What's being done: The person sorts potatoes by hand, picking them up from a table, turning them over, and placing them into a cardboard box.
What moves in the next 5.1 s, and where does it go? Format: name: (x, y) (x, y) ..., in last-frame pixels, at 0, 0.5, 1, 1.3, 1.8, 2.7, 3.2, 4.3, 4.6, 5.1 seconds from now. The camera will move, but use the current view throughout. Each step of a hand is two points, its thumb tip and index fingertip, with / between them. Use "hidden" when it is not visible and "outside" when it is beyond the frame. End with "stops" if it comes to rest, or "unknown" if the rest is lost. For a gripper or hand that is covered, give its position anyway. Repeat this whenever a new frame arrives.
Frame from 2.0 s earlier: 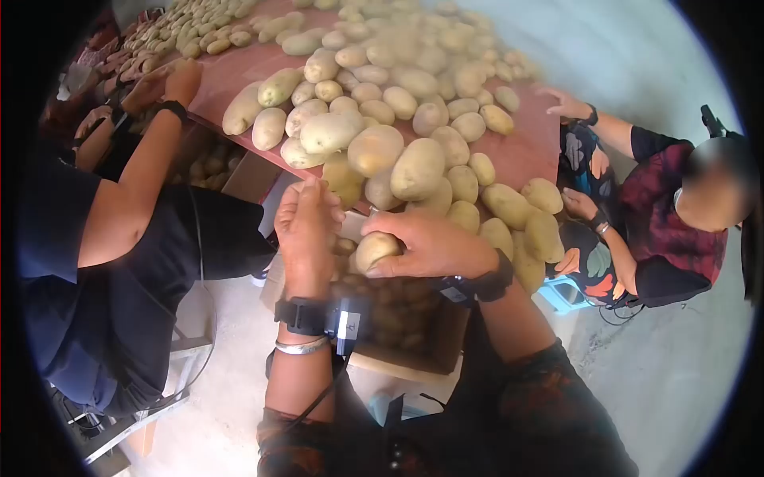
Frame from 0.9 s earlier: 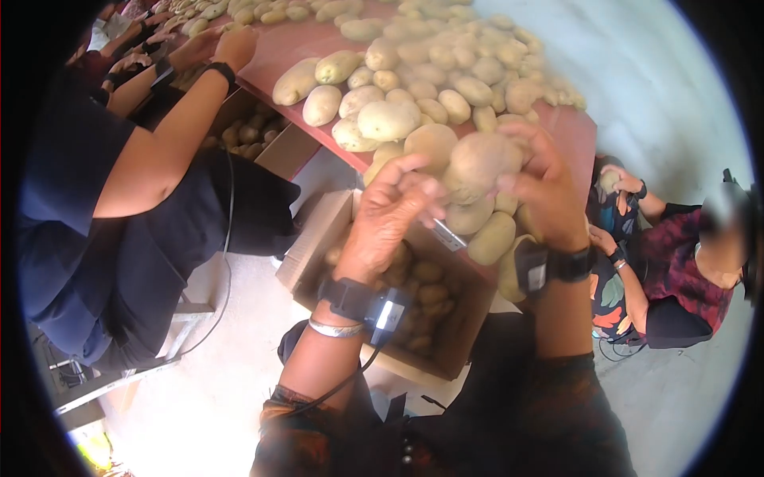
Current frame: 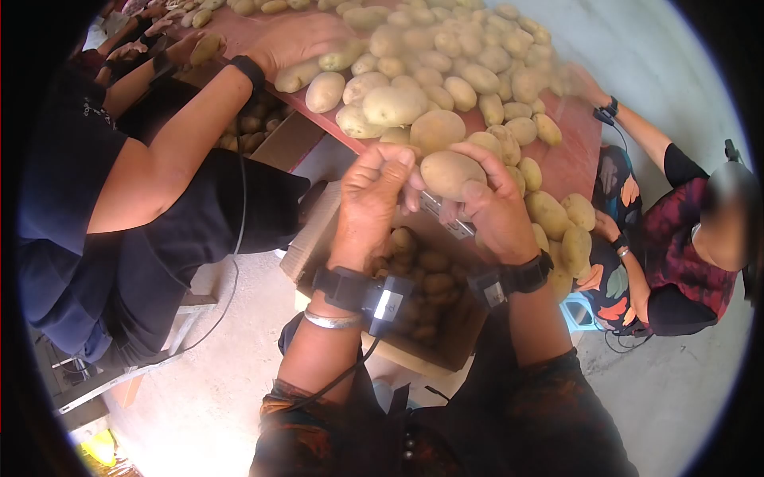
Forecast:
tan oval potato: (452, 174) (419, 232) (402, 224) (402, 224) hidden hidden hidden hidden hidden hidden
pale yellow potato: (529, 174) (529, 174) (529, 174) (529, 174) (530, 136) (459, 215) hidden hidden hidden hidden
plump beige potato: (509, 181) (509, 181) (509, 181) (509, 181) (509, 181) (509, 181) (509, 181) (462, 170) stops
left hand: (404, 153)/(414, 155) (377, 145)/(381, 145) (385, 143)/(390, 142) (388, 145)/(395, 143) (407, 155)/(415, 153) (377, 137)/(388, 129) (383, 137)/(392, 131) (434, 170)/(439, 147) (433, 173)/(438, 152) (424, 166)/(433, 151)
right hand: (472, 181)/(453, 153) (424, 246)/(420, 203) (528, 142)/(527, 131) (528, 155)/(526, 148) (541, 136)/(537, 106) (454, 222)/(448, 191) (514, 167)/(516, 158) (461, 197)/(464, 131) (454, 201)/(462, 136) (470, 183)/(465, 134)

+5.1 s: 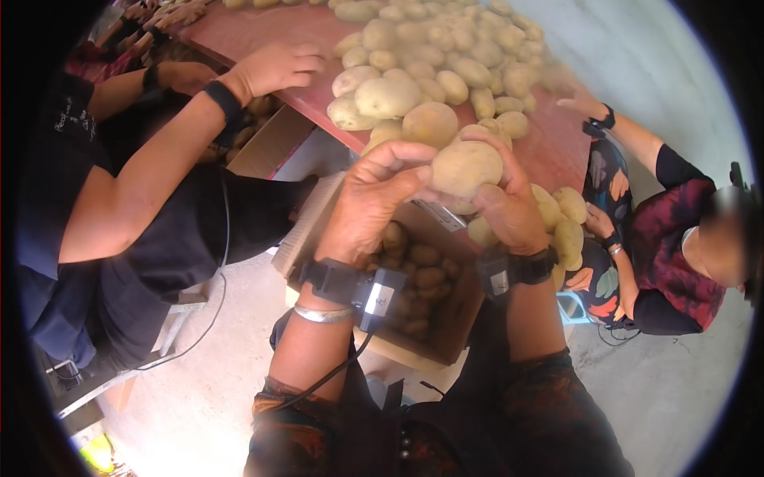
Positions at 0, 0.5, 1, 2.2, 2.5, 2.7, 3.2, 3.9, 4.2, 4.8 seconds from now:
plump beige potato: (466, 169) (414, 236) hidden hidden hidden hidden hidden hidden hidden hidden
round scarred potato: (495, 132) (495, 132) (495, 132) (454, 167) (475, 173) (474, 175) (469, 190) (389, 248) hidden hidden
left hand: (423, 170)/(433, 154) (379, 143)/(386, 138) (380, 141)/(387, 138) (425, 169)/(430, 160) (435, 176)/(434, 164) (437, 175)/(434, 167) (449, 191)/(451, 182) (370, 147)/(379, 153) (370, 146)/(378, 153) (377, 146)/(385, 155)
right hand: (472, 190)/(466, 136) (419, 259)/(405, 211) (483, 199)/(481, 181) (458, 198)/(467, 128) (493, 188)/(486, 125) (500, 192)/(489, 126) (473, 217)/(479, 152) (399, 279)/(381, 254) (449, 265)/(437, 231) (507, 137)/(497, 108)

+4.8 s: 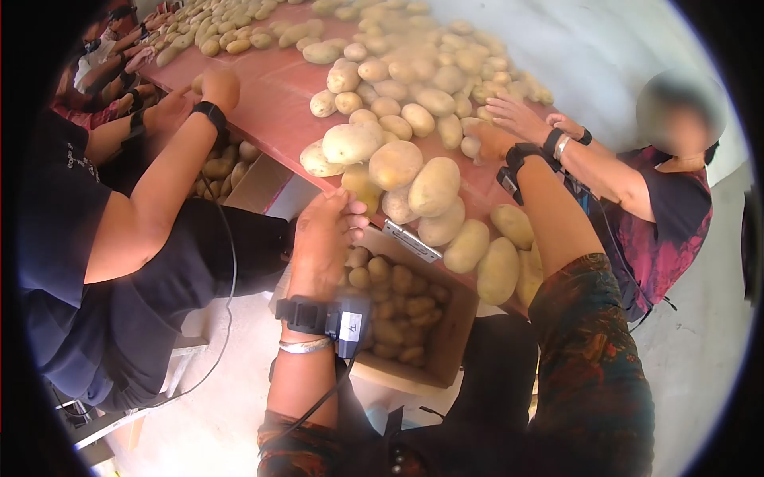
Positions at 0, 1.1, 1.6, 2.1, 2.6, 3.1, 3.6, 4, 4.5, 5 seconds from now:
blemished oval potato: (473, 145) (421, 205) (426, 207) (380, 278) hidden hidden hidden hidden hidden hidden
long pale potato: (473, 124) (473, 124) (473, 124) (473, 124) (473, 124) (473, 124) (473, 124) (482, 142) (483, 157) (483, 175)
left hand: (341, 190)/(350, 197) (392, 215)/(397, 210) (348, 191)/(356, 191) (333, 189)/(342, 192) (337, 199)/(347, 203) (347, 204)/(356, 206) (336, 194)/(346, 198) (337, 192)/(348, 198) (341, 194)/(351, 198) (347, 205)/(357, 207)
right hand: (476, 159)/(463, 132) (449, 205)/(431, 173) (461, 199)/(435, 178) (387, 296)/(383, 273) (471, 135)/(477, 123) (515, 217)/(503, 176) (477, 116)/(481, 110) (474, 147)/(471, 124) (439, 132)/(454, 119) (477, 190)/(466, 159)

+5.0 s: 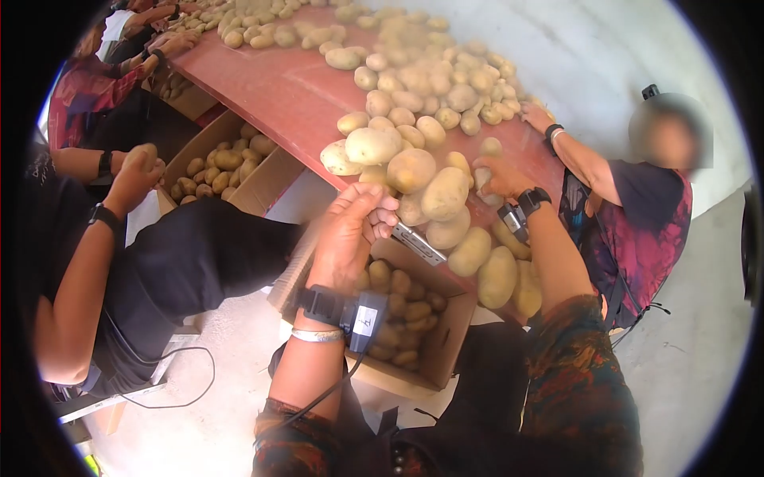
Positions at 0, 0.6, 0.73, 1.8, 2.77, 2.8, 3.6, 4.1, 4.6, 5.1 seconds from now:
long pale potato: (487, 184) (420, 189) (427, 190) (446, 214) hidden hidden hidden hidden hidden hidden
curved yellow potato: (491, 149) (491, 149) (491, 149) (491, 149) (491, 149) (491, 149) (483, 135) (473, 177) (403, 279) hidden
left hand: (374, 189)/(382, 192) (391, 197)/(397, 178) (403, 205)/(403, 175) (366, 186)/(376, 185) (339, 179)/(346, 180) (340, 179)/(347, 180) (342, 176)/(350, 180) (336, 176)/(347, 179) stops
right hand: (481, 196)/(472, 169) (441, 210)/(449, 169) (443, 211)/(447, 171) (439, 233)/(432, 203) (472, 207)/(471, 190) (481, 193)/(481, 176) (480, 153)/(482, 123) (485, 185)/(480, 146) (403, 292)/(391, 273) (459, 186)/(456, 167)

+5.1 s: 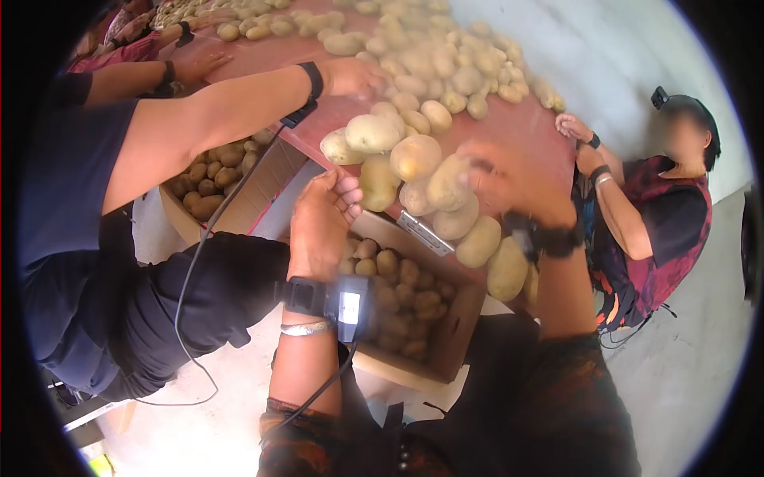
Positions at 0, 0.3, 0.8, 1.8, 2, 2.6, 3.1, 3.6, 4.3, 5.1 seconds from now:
small round pale potato: hidden (437, 116) (448, 120) hidden hidden (466, 202) (447, 230) (435, 204) (491, 202) (493, 201)
smooth golden potato: (436, 116) (436, 116) (436, 116) (460, 152) (461, 153) (471, 157) (475, 178) (491, 228) (495, 240) hidden
left hand: (329, 173)/(340, 174) (335, 174)/(345, 176) (336, 175)/(347, 178) (328, 173)/(339, 175) (327, 173)/(339, 176) (426, 202)/(447, 196) (430, 210)/(447, 205) (425, 200)/(428, 176) (489, 230)/(484, 181) (453, 203)/(437, 163)
right hand: (465, 182)/(461, 161) (438, 121)/(423, 106) (446, 130)/(431, 111) (469, 166)/(458, 147) (474, 183)/(467, 152) (456, 238)/(467, 167) (488, 193)/(491, 149) (479, 228)/(470, 184) (508, 226)/(503, 190) (503, 208)/(508, 198)

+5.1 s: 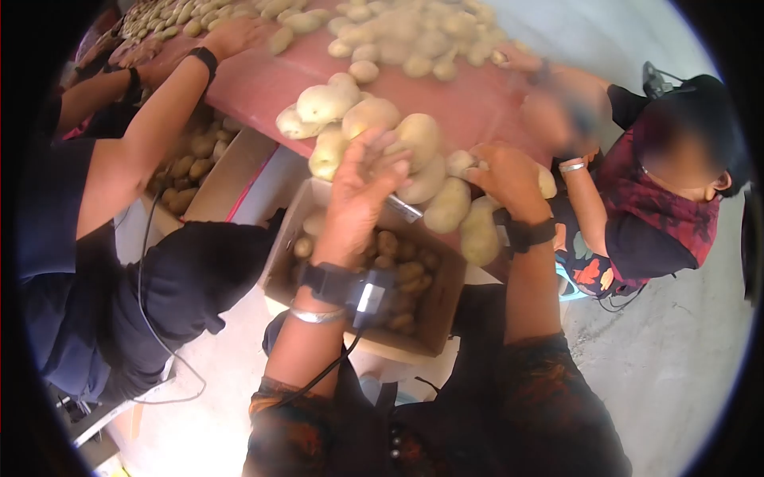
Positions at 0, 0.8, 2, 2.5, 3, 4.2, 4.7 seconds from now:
small round pale potato: (462, 163) hidden (462, 167) (462, 167) (462, 167) (458, 162) (489, 167)
smooth golden potato: hidden (446, 175) (383, 271) hidden hidden hidden hidden
left hand: (401, 165)/(385, 125) (413, 176)/(438, 168) (277, 154)/(290, 154) unknown
right hand: (471, 170)/(477, 159) (485, 132)/(470, 110) (392, 299)/(375, 285) (390, 287)/(382, 282) (395, 303)/(395, 292) (464, 171)/(451, 153) (509, 160)/(496, 130)

